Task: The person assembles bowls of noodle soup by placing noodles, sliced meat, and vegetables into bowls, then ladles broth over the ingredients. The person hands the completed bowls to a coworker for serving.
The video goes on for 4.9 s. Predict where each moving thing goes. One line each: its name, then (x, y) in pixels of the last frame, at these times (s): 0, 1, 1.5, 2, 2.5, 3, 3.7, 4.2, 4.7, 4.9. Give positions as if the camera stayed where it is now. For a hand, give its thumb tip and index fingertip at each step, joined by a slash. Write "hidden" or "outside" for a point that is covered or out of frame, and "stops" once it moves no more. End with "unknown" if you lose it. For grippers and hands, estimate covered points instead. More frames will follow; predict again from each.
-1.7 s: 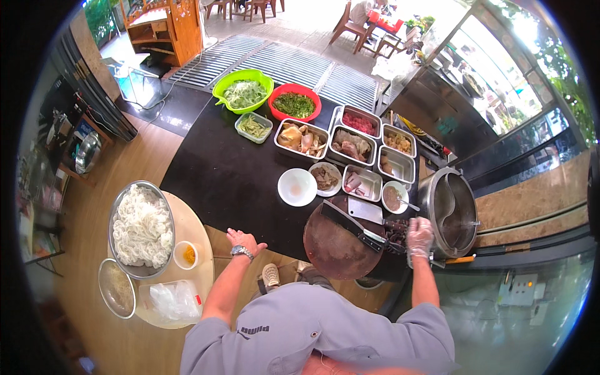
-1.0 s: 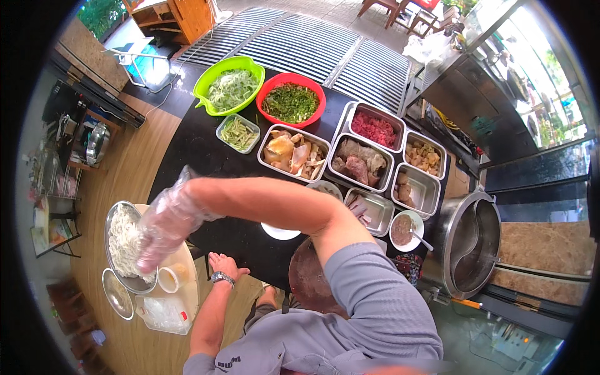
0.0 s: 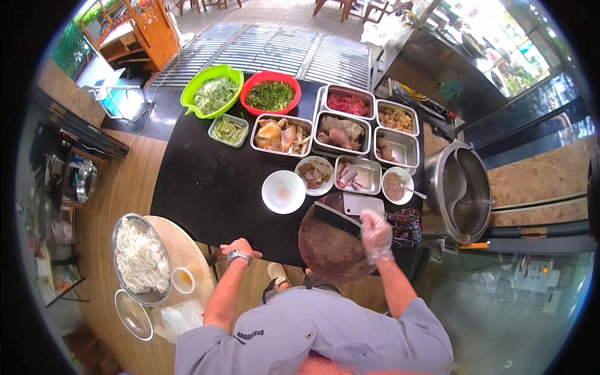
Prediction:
left hand: (260, 256)/(242, 249) (264, 250)/(247, 238) (268, 248)/(248, 237) (265, 252)/(247, 245) (262, 250)/(242, 239) stops
right hand: (366, 217)/(366, 215) (341, 247)/(344, 240) (344, 252)/(347, 242) (342, 254)/(345, 245) (341, 254)/(344, 245) (339, 254)/(343, 243) (340, 253)/(344, 244) stops

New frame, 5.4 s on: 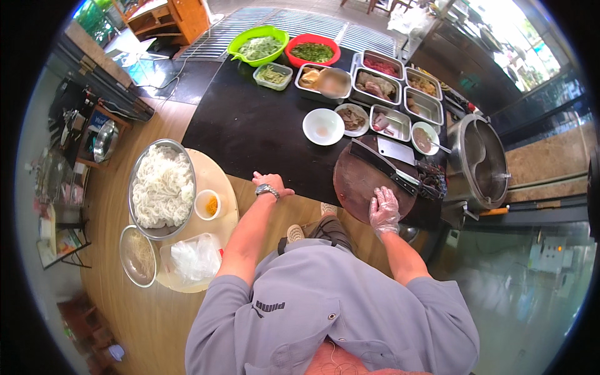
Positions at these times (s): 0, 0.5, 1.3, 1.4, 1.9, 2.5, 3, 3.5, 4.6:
lime green colander of sliced onions: (259, 46) (259, 46) (259, 46) (259, 46) (259, 46) (259, 46) (259, 43) (261, 53) (269, 54)
left hand: (292, 194)/(274, 183) (293, 194)/(273, 183) (294, 194)/(274, 182) (293, 195)/(274, 183) (278, 135)/(272, 130) (278, 104)/(277, 103) (277, 66)/(271, 53) (279, 71)/(279, 72) (295, 93)/(294, 88)
right hand: (375, 199)/(378, 190) (375, 200)/(377, 190) (376, 200)/(378, 190) (376, 201)/(378, 191) (379, 196)/(381, 189) (326, 62)/(329, 61) (323, 69)/(327, 73) (322, 71)/(326, 75) (330, 75)/(334, 77)

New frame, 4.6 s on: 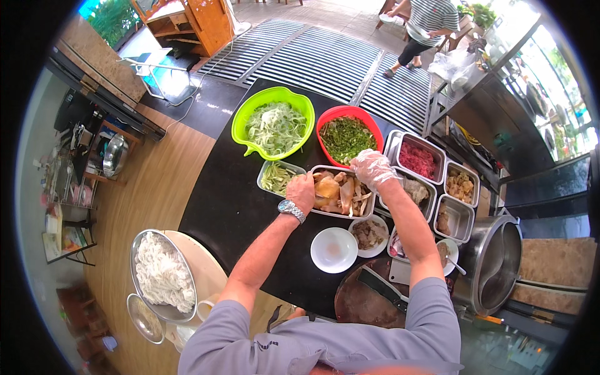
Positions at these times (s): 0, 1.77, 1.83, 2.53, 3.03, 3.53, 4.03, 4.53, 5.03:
dark patterned cloth: (451, 284) (451, 284) (451, 284) (451, 284) (433, 292) (468, 323) (361, 319) (225, 182) (238, 194)
left hand: (310, 183)/(310, 174) (273, 246)/(258, 226) (274, 257)/(259, 236) (290, 297)/(279, 273) (280, 297)/(267, 272) (360, 324)/(355, 302) (369, 320)/(370, 301) (237, 197)/(219, 175) (267, 195)/(257, 176)
right hand: (355, 167)/(359, 168) (379, 233)/(385, 227) (383, 246)/(388, 239) (383, 335)/(387, 330) (444, 295)/(453, 286) (471, 321)/(472, 313) (405, 327)/(402, 310) (395, 300)/(393, 295) (395, 305)/(393, 301)

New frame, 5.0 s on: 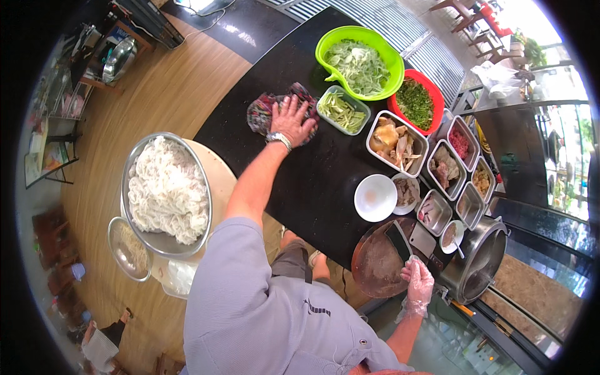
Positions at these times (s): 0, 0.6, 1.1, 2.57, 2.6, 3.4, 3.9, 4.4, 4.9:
dark patterned cloth: (279, 112) (260, 131) (301, 183) (474, 280) (479, 280) (449, 237) (460, 219) (477, 260) (454, 269)
left hand: (314, 121)/(305, 99) (287, 130)/(274, 112) (330, 194)/(319, 169) (422, 302)/(424, 279) (418, 303)/(422, 278) (344, 280)/(335, 262) (321, 286)/(312, 268) (319, 289)/(312, 270) (300, 290)/(295, 274)
right hand: (415, 264)/(412, 260) (417, 261)/(415, 256) (407, 277)/(405, 271) (478, 282)/(481, 270) (486, 281)/(488, 269) (442, 243)/(448, 233) (449, 225)/(457, 218) (483, 256)/(486, 249) (449, 270)/(449, 262)

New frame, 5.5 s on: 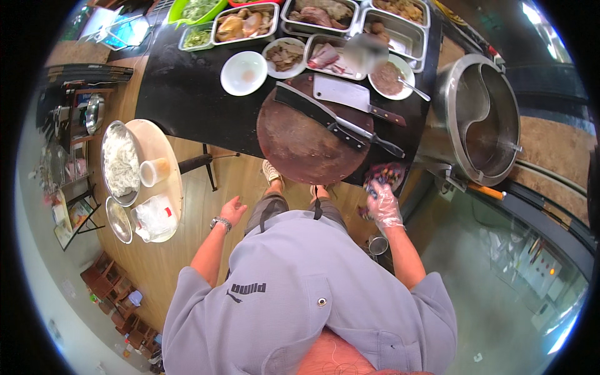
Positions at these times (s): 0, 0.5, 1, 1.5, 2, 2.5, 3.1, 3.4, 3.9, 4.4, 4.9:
dark patterned cloth: (382, 180) (306, 133) (255, 153) (245, 112) (252, 107) (244, 120) stops
left hand: (246, 207)/(237, 196) (226, 206)/(220, 197) (228, 228)/(224, 224) (224, 214)/(222, 211) (228, 206)/(223, 202) (231, 155)/(214, 148) (253, 132)/(216, 121) (263, 131)/(231, 107) (243, 137)/(212, 114) (245, 144)/(210, 116) (246, 144)/(211, 117)
right hand: (373, 196)/(374, 181) (311, 138)/(316, 127) (268, 150)/(264, 136) (257, 132)/(258, 117) (254, 135)/(260, 119) (294, 154)/(293, 139) (350, 165)/(372, 156) (351, 159)/(374, 164) (353, 149)/(374, 160) stops

